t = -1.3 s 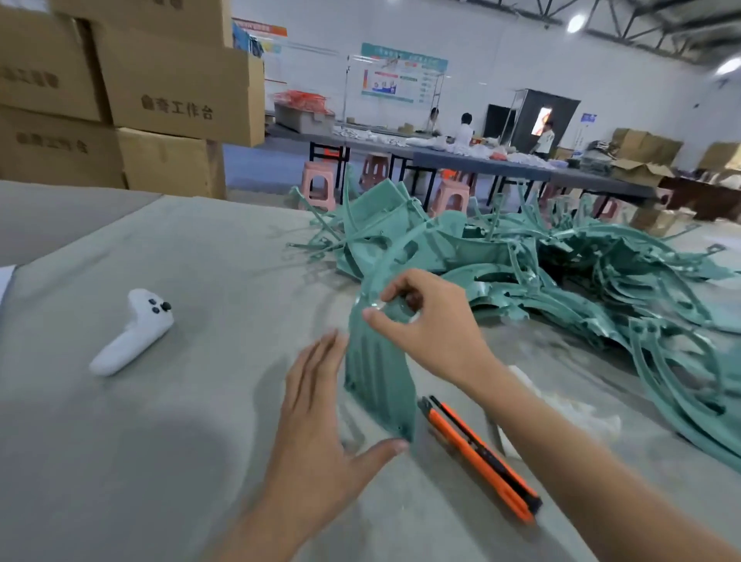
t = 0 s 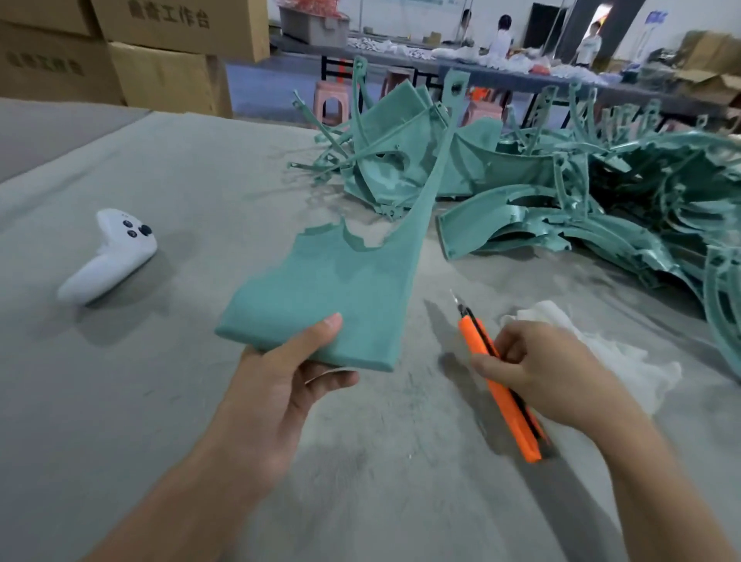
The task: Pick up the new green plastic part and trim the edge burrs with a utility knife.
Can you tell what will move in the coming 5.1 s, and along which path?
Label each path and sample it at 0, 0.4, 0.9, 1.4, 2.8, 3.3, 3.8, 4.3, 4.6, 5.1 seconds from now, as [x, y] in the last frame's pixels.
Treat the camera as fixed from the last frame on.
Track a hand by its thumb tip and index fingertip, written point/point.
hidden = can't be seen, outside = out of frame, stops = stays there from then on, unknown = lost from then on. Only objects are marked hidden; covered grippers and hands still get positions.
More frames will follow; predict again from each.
green plastic part: [338, 290] [359, 315] [399, 313] [358, 294] [346, 282] [361, 292] [357, 295] [379, 307] [357, 306] [367, 304]
orange utility knife: [499, 382] [512, 337] [496, 347] [473, 351] [395, 367] [411, 347] [391, 363] [436, 327] [392, 361] [413, 356]
left hand: [353, 334]/[334, 301] [366, 352]/[352, 316] [319, 323]/[252, 269] [325, 347]/[340, 306] [313, 352]/[327, 304] [327, 358]/[337, 312] [333, 353]/[346, 333] [356, 351]/[360, 350] [338, 344]/[353, 360] [347, 348]/[350, 348]
right hand: [466, 355]/[497, 360] [471, 293]/[457, 305] [454, 305]/[476, 338] [483, 278]/[418, 311] [363, 375]/[400, 392] [384, 353]/[415, 375] [362, 371]/[392, 386] [419, 329]/[435, 359] [369, 369]/[395, 391] [387, 358]/[411, 383]

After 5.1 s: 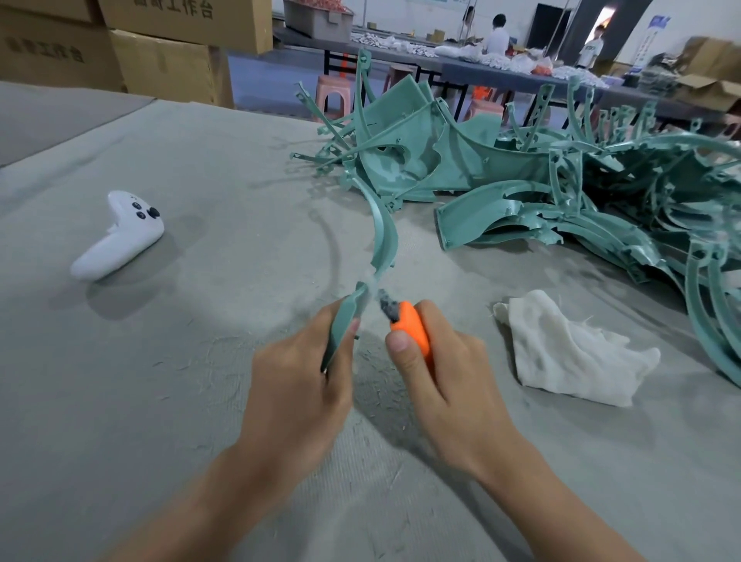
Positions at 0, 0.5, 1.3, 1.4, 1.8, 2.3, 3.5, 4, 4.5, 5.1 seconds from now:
green plastic part: [368, 282] [369, 284] [356, 277] [353, 274] [358, 278] [353, 276] [358, 279] [375, 296] [381, 299] [360, 274]
orange utility knife: [410, 329] [415, 321] [422, 327] [402, 340] [411, 325] [409, 333] [416, 331] [455, 337] [470, 328] [430, 335]
left hand: [349, 321]/[351, 323] [334, 338]/[344, 301] [319, 329]/[338, 290] [319, 328]/[334, 291] [318, 330]/[337, 290] [308, 324]/[334, 281] [311, 326]/[336, 280] [331, 339]/[362, 302] [338, 339]/[370, 307] [319, 327]/[339, 281]
right hand: [385, 329]/[407, 356] [396, 319]/[420, 353] [404, 322]/[425, 357] [380, 340]/[403, 367] [393, 325]/[415, 356] [390, 333]/[413, 361] [397, 328]/[421, 356] [395, 328]/[384, 297] [400, 320]/[410, 323] [391, 329]/[425, 360]

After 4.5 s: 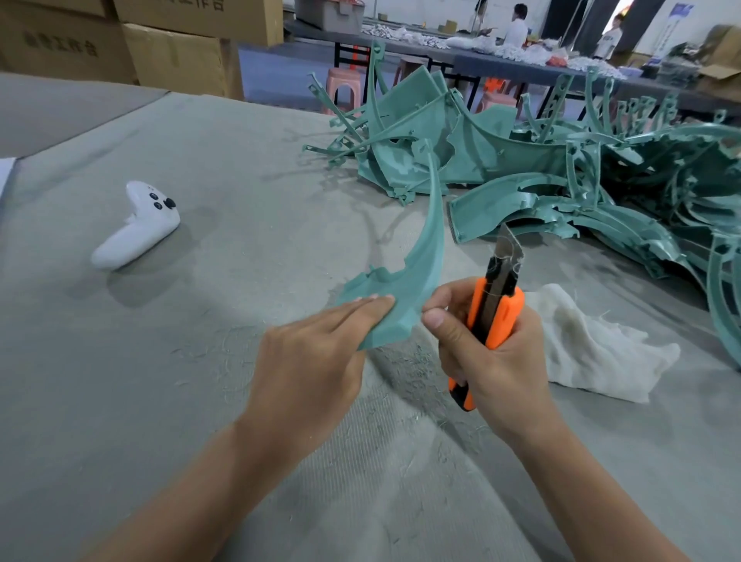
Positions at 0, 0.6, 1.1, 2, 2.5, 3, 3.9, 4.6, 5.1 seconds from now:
green plastic part: [397, 290] [376, 264] [386, 272] [384, 299] [384, 302] [386, 302] [398, 288] [419, 285] [400, 278]
orange utility knife: [489, 319] [448, 326] [443, 314] [431, 321] [440, 319] [443, 317] [455, 308] [494, 290] [456, 313]
left hand: [354, 329]/[386, 298] [335, 317]/[354, 271] [359, 313]/[366, 283] [379, 313]/[373, 337] [381, 316]/[376, 338] [375, 315]/[373, 338] [376, 313]/[379, 323] [378, 320]/[387, 307] [370, 313]/[376, 297]
right hand: [417, 310]/[427, 313] [410, 318]/[442, 351] [423, 301]/[447, 348] [410, 313]/[433, 358] [418, 304]/[445, 351] [420, 303]/[451, 352] [435, 296]/[462, 345] [481, 268]/[494, 323] [434, 300]/[461, 347]

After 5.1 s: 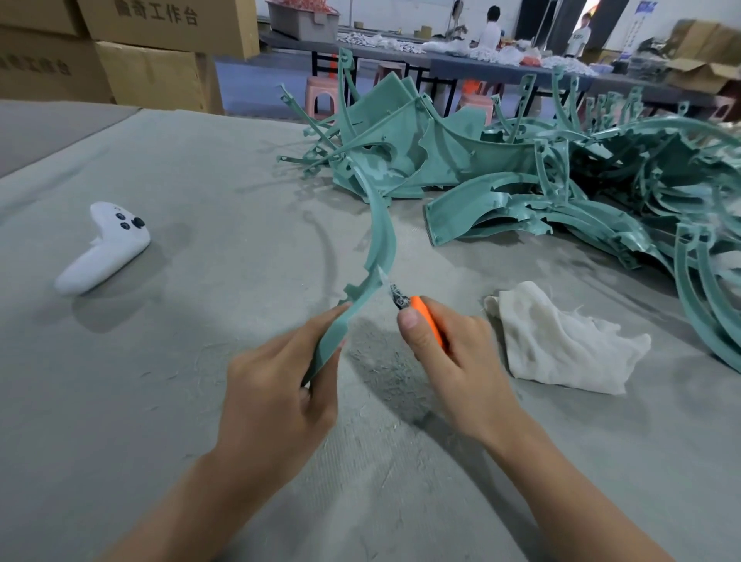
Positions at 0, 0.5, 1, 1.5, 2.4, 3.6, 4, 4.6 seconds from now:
green plastic part: [366, 287] [401, 306] [387, 300] [378, 295] [377, 282] [384, 286] stops
orange utility knife: [424, 319] [465, 293] [479, 318] [502, 307] [446, 311] [474, 291] [482, 314] [470, 321]
left hand: [336, 325]/[344, 307] [348, 347]/[364, 328] [333, 331]/[378, 308] [327, 327]/[368, 306] [320, 338]/[343, 303] [319, 333]/[357, 304] [320, 328]/[370, 305] [347, 360]/[372, 305]
right hand: [399, 308]/[432, 353] [447, 276]/[467, 328] [454, 271]/[449, 325] [467, 261]/[479, 307] [421, 297]/[454, 346] [454, 267]/[482, 328] [434, 298]/[433, 302] [418, 292]/[413, 333]

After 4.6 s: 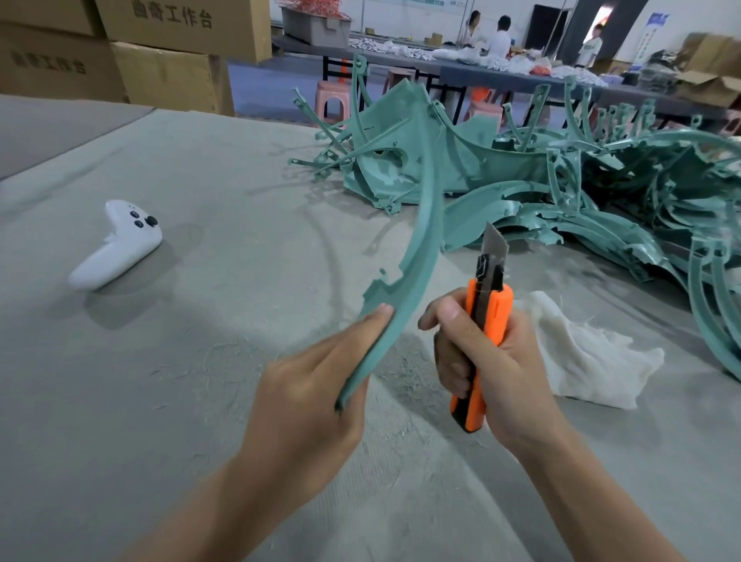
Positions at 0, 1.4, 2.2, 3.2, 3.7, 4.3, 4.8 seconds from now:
orange utility knife: [485, 330] [466, 324] [446, 336] [446, 340] [462, 327] [447, 336] [458, 331]
left hand: [358, 365]/[385, 311] [344, 358]/[368, 309] [358, 345]/[373, 305] [351, 348]/[369, 307] [365, 357]/[382, 319] [360, 343]/[374, 309] [353, 362]/[377, 317]
right hand: [433, 299]/[426, 340] [431, 302]/[470, 350] [405, 327]/[459, 366] [408, 328]/[464, 365] [426, 308]/[475, 357] [408, 326]/[465, 364] [419, 313]/[465, 361]

